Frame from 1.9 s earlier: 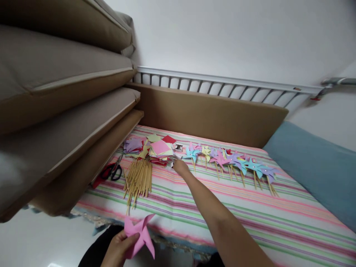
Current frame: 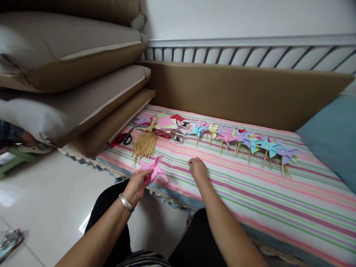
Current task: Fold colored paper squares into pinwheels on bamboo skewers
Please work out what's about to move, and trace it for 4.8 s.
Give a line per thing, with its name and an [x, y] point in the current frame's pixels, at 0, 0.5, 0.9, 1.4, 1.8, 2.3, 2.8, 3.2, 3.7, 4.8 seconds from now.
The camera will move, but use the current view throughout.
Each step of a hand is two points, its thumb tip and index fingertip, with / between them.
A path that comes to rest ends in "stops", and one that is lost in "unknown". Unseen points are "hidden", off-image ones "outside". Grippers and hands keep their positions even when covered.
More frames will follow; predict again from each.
right hand: [192, 164]/[189, 164] [195, 162]/[192, 161] [197, 161]/[193, 160] [174, 169]/[171, 168] [175, 168]/[173, 167] [174, 168]/[172, 168] [174, 169]/[173, 168] [174, 168]/[174, 168] [174, 168]/[175, 169] [173, 168]/[176, 166]

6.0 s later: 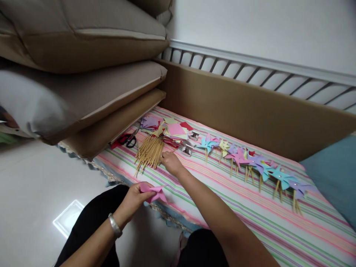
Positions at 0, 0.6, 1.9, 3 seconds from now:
pink paper pinwheel: [155, 194] [182, 194] [187, 193] [187, 193]
bamboo skewer: [161, 157] [184, 179] [181, 184] [182, 186]
left hand: [157, 191]/[156, 193] [176, 193]/[177, 193] [178, 188]/[182, 189] [179, 189]/[182, 190]
right hand: [162, 161]/[160, 162] [185, 179]/[183, 180] [184, 187]/[183, 185] [184, 187]/[183, 185]

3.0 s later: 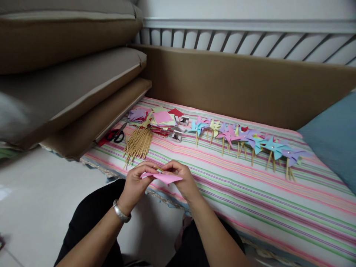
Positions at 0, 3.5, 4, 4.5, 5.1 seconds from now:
pink paper pinwheel: [162, 177] hidden [207, 126] stops
bamboo skewer: [160, 171] hidden [206, 139] stops

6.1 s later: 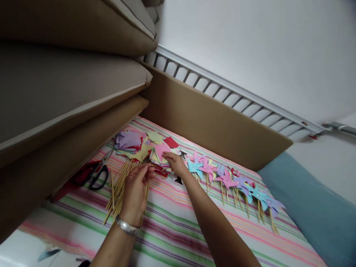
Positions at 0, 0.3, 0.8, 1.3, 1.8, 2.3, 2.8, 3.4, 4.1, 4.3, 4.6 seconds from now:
pink slit paper square: [162, 151] [170, 149] [183, 189] [184, 184] [182, 182] [178, 181] [180, 181] [180, 185] [185, 188] stops
left hand: [150, 166]/[149, 165] [157, 166]/[162, 166] [175, 177]/[179, 177] [179, 182]/[181, 178] [177, 179]/[177, 177] [174, 180]/[176, 179] [177, 181]/[178, 178] [184, 183]/[179, 176] [188, 188]/[186, 184] [190, 189]/[189, 186] [190, 190]/[186, 186]
right hand: [166, 157]/[161, 155] [179, 155]/[173, 149] [194, 197]/[187, 192] [196, 195]/[192, 190] [191, 199]/[186, 194] [187, 197]/[182, 195] [187, 198]/[182, 197] [184, 198]/[180, 198] [188, 193]/[188, 195] [188, 192]/[188, 194] [191, 192]/[191, 187]

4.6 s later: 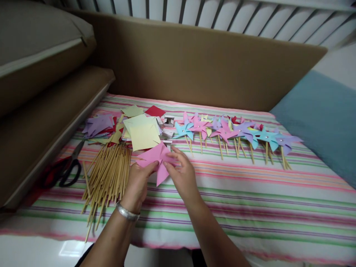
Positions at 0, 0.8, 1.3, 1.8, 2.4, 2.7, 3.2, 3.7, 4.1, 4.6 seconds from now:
pink slit paper square: [158, 160] [164, 166] [161, 165] [143, 159] [141, 160] [143, 160] [153, 162] [156, 163] [157, 164] [170, 178]
left hand: [161, 161]/[159, 156] [166, 166]/[165, 162] [163, 165]/[161, 163] [143, 158]/[142, 156] [142, 159]/[139, 159] [144, 159]/[143, 159] [154, 165]/[155, 162] [159, 166]/[159, 164] [159, 167]/[159, 165] [168, 182]/[169, 182]
right hand: [166, 162]/[167, 156] [165, 165]/[167, 151] [163, 163]/[167, 150] [164, 169]/[157, 159] [159, 171]/[152, 169] [159, 173]/[153, 173] [159, 169]/[159, 171] [161, 168]/[161, 169] [165, 166]/[165, 162] [173, 178]/[163, 157]

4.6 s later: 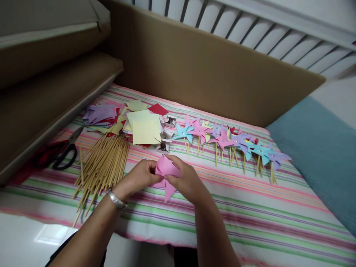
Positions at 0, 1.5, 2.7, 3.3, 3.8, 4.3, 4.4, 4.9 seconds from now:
pink slit paper square: [166, 175] [162, 161] [153, 162] [154, 163] [157, 166] [161, 176] [163, 174] [166, 159]
left hand: [165, 179]/[165, 179] [163, 160]/[161, 158] [154, 163]/[155, 160] [158, 164]/[158, 161] [156, 168]/[158, 167] [161, 177]/[163, 177] [162, 175]/[164, 171] [168, 161]/[168, 156]
right hand: [169, 176]/[162, 154] [167, 157]/[171, 146] [157, 165]/[155, 166] [159, 165]/[159, 166] [165, 165]/[167, 150] [167, 177]/[157, 161] [167, 175]/[159, 159] [169, 158]/[174, 146]

